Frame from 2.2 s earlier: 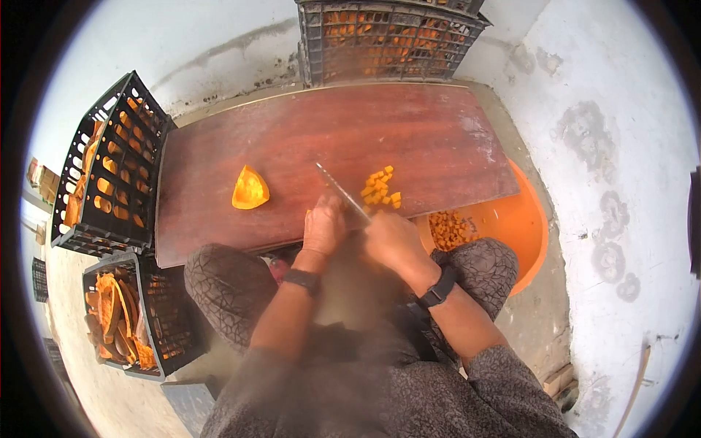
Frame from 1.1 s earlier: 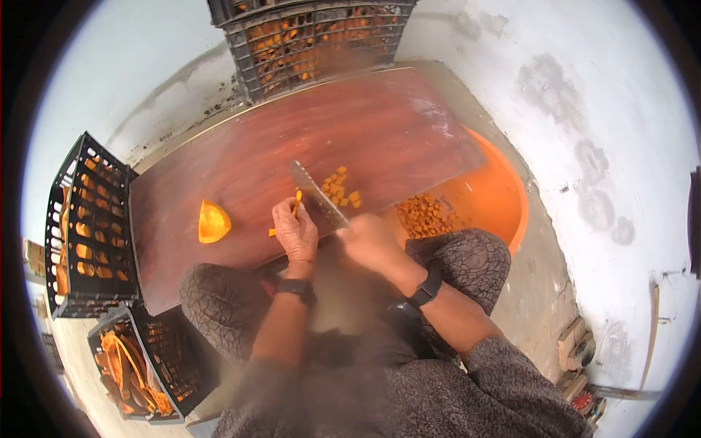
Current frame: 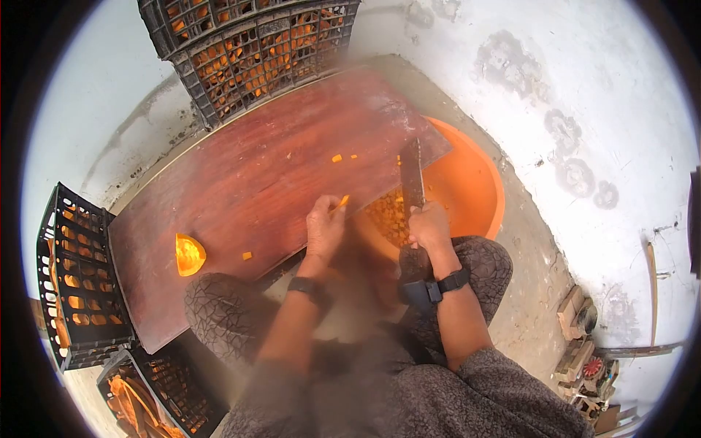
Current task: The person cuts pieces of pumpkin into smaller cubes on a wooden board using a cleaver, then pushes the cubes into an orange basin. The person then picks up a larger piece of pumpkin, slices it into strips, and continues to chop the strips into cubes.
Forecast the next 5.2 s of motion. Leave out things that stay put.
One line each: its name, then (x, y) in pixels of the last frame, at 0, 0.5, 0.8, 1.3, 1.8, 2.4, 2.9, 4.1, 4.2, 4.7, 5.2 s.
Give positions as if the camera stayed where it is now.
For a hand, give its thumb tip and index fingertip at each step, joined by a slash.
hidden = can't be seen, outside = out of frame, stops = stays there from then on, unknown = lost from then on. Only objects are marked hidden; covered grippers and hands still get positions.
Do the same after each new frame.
metal cleaver: (412, 177) (364, 176) (297, 196) (268, 219) (270, 223) (266, 219) (267, 220) (279, 209) (272, 221) (275, 217) (274, 225)
large pumpkin wedge: (188, 255) (188, 255) (188, 255) (188, 255) (188, 255) (188, 255) (188, 255) (188, 255) (188, 255) (188, 252) (229, 245)
thin pumpkin strip: (343, 203) (304, 216) (285, 228) (273, 240) (272, 242) (273, 241) (271, 243) hidden hidden hidden hidden
left hand: (339, 207)/(337, 204) (302, 218)/(302, 213) (281, 234)/(280, 229) (275, 242)/(270, 238) (272, 247)/(269, 242) (270, 248)/(269, 246) (267, 249)/(265, 243) (256, 245)/(248, 230) (239, 247)/(228, 234) (202, 258)/(173, 253) (244, 267)/(220, 238)
right hand: (412, 208)/(411, 220) (374, 208)/(376, 227) (324, 233)/(335, 242) (301, 254)/(315, 256) (306, 256)/(317, 257) (301, 251)/(308, 252) (304, 251)/(316, 255) (308, 242)/(325, 249) (305, 251)/(320, 259) (306, 243)/(321, 252) (308, 250)/(327, 253)

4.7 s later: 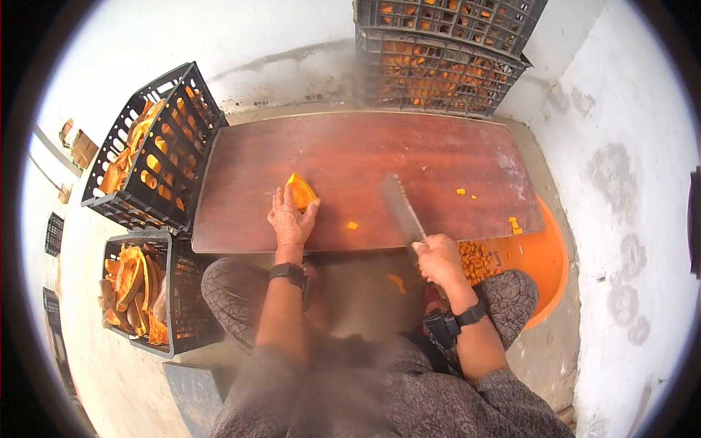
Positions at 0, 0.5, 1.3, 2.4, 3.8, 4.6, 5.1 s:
metal cleaver: (402, 208) (400, 214) (405, 213) (402, 217) (391, 209) (382, 207) (376, 207)
large pumpkin wedge: (300, 193) (343, 209) (339, 206) (341, 209) (361, 216) (363, 211) (362, 211)
left hand: (313, 205)/(288, 185) (346, 233)/(341, 198) (329, 216)/(324, 202) (344, 218)/(324, 189) (359, 236)/(356, 217) (361, 233)/(363, 217) (360, 231)/(362, 218)

